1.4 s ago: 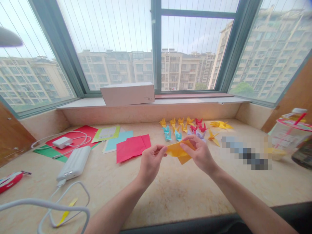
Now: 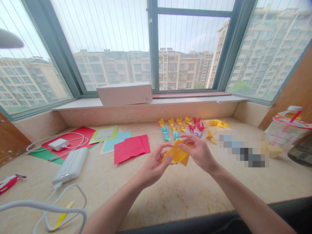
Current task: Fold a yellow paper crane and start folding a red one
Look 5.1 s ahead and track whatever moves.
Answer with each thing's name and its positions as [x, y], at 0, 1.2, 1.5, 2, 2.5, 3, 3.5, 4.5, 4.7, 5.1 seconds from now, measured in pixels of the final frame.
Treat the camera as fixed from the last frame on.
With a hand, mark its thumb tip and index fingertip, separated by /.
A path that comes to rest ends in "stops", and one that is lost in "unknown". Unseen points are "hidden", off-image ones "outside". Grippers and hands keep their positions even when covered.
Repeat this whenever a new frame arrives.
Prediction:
yellow origami paper: [178, 153] [176, 144] [176, 144] [174, 143] [174, 141] [175, 142] [178, 139] [178, 144] [179, 146] [170, 165]
left hand: [175, 158]/[176, 149] [170, 153]/[169, 155] [171, 153]/[169, 155] [167, 147]/[161, 143] [164, 145]/[163, 144] [163, 144]/[163, 146] [165, 147]/[165, 149] [169, 149]/[169, 150] [167, 148]/[168, 148] [173, 154]/[171, 155]
right hand: [180, 145]/[179, 138] [182, 148]/[181, 140] [183, 145]/[181, 142] [182, 146]/[180, 143] [183, 143]/[181, 139] [183, 143]/[182, 139] [186, 140]/[189, 129] [185, 139]/[184, 135] [185, 141]/[183, 136] [174, 154]/[171, 146]

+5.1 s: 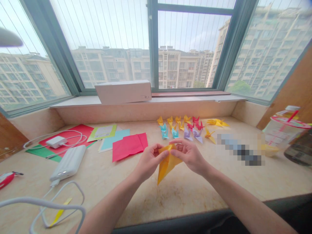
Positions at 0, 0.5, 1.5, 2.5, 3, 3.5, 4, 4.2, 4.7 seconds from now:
yellow origami paper: [168, 162] [170, 167] [168, 150] [168, 153] [167, 153] [171, 137] [158, 144] [167, 151] [170, 152]
left hand: [170, 152]/[169, 153] [173, 155]/[172, 159] [167, 148]/[167, 148] [168, 153]/[167, 156] [168, 150]/[167, 154] [159, 141]/[161, 150] [160, 142]/[163, 141] [168, 150]/[171, 151] [165, 146]/[166, 148]
right hand: [171, 152]/[169, 145] [170, 151]/[169, 145] [170, 152]/[170, 139] [172, 150]/[169, 147] [174, 148]/[173, 153] [180, 141]/[176, 141] [173, 152]/[166, 145] [171, 148]/[171, 139] [173, 147]/[172, 142]

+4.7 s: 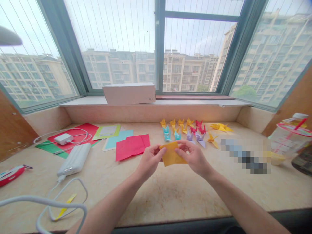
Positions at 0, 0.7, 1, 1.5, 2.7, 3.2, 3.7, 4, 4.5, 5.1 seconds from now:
yellow origami paper: [173, 154] [174, 157] [175, 156] [175, 158] [174, 158] [177, 158] [180, 158] [181, 158] [170, 147] [171, 146]
left hand: [168, 147]/[169, 150] [169, 149]/[169, 151] [168, 148]/[170, 148] [167, 147]/[172, 149] [170, 150]/[172, 150] [171, 153]/[174, 158] [172, 155]/[173, 164] [174, 158]/[174, 169] [169, 148]/[170, 154] [172, 151]/[174, 154]
right hand: [175, 149]/[175, 144] [175, 150]/[173, 149] [176, 150]/[173, 149] [179, 154]/[174, 154] [178, 155]/[173, 151] [178, 153]/[176, 142] [182, 147]/[179, 146] [183, 146]/[180, 147] [183, 153]/[173, 152] [177, 157]/[174, 157]

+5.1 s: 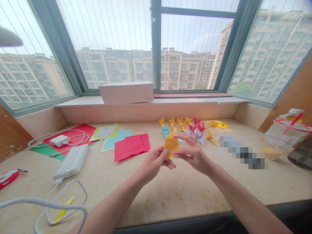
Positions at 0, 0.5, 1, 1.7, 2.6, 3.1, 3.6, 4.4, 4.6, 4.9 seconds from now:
yellow origami paper: [171, 145] [174, 144] [175, 145] [176, 147] [175, 148] [170, 141] [172, 141] [174, 141] [176, 142] [177, 143]
left hand: [172, 150]/[174, 153] [176, 156]/[179, 155] [175, 154]/[178, 156] [175, 155]/[179, 149] [176, 154]/[176, 163] [170, 149]/[171, 151] [173, 151]/[173, 160] [175, 152]/[176, 159] [177, 154]/[178, 161] [178, 158]/[180, 166]
right hand: [177, 155]/[174, 156] [176, 151]/[175, 151] [176, 150]/[176, 148] [180, 145]/[180, 145] [179, 144]/[177, 141] [176, 146]/[171, 140] [176, 145]/[171, 144] [176, 144]/[173, 144] [176, 145]/[175, 146] [177, 146]/[174, 147]

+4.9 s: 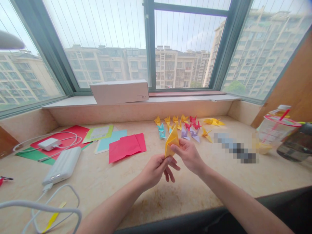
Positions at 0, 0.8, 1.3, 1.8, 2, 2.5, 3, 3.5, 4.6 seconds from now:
yellow origami paper: [172, 142] [175, 143] [157, 134] [157, 135] [155, 134] [156, 135] [171, 133] [178, 138] [173, 144]
left hand: [173, 157]/[175, 165] [174, 159]/[176, 171] [161, 146]/[163, 156] [162, 146]/[161, 155] [159, 146]/[158, 154] [159, 147]/[159, 155] [176, 145]/[174, 154] [184, 148]/[183, 153] [174, 145]/[179, 151]
right hand: [171, 146]/[170, 146] [174, 144]/[170, 145] [197, 135]/[195, 128] [225, 146]/[227, 140] [224, 144]/[227, 138] [225, 144]/[228, 137] [180, 141]/[179, 124] [178, 142]/[177, 141] [178, 146]/[174, 146]

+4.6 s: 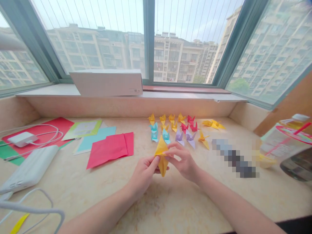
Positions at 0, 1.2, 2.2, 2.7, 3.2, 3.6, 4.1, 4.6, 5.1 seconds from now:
yellow origami paper: [162, 155] [161, 151] [166, 152] [169, 149] [168, 150] [166, 150] [152, 139] [159, 147] [159, 146]
left hand: [163, 157]/[168, 162] [164, 158]/[165, 159] [166, 162]/[166, 167] [165, 162]/[163, 170] [161, 160]/[163, 169] [160, 157]/[160, 167] [151, 149]/[152, 154] [157, 157]/[157, 168] [156, 154]/[155, 153]
right hand: [168, 157]/[163, 156] [164, 156]/[166, 146] [166, 156]/[167, 160] [168, 154]/[163, 155] [165, 156]/[161, 159] [165, 153]/[160, 158] [151, 144]/[155, 156] [158, 151]/[160, 164] [157, 152]/[159, 163]

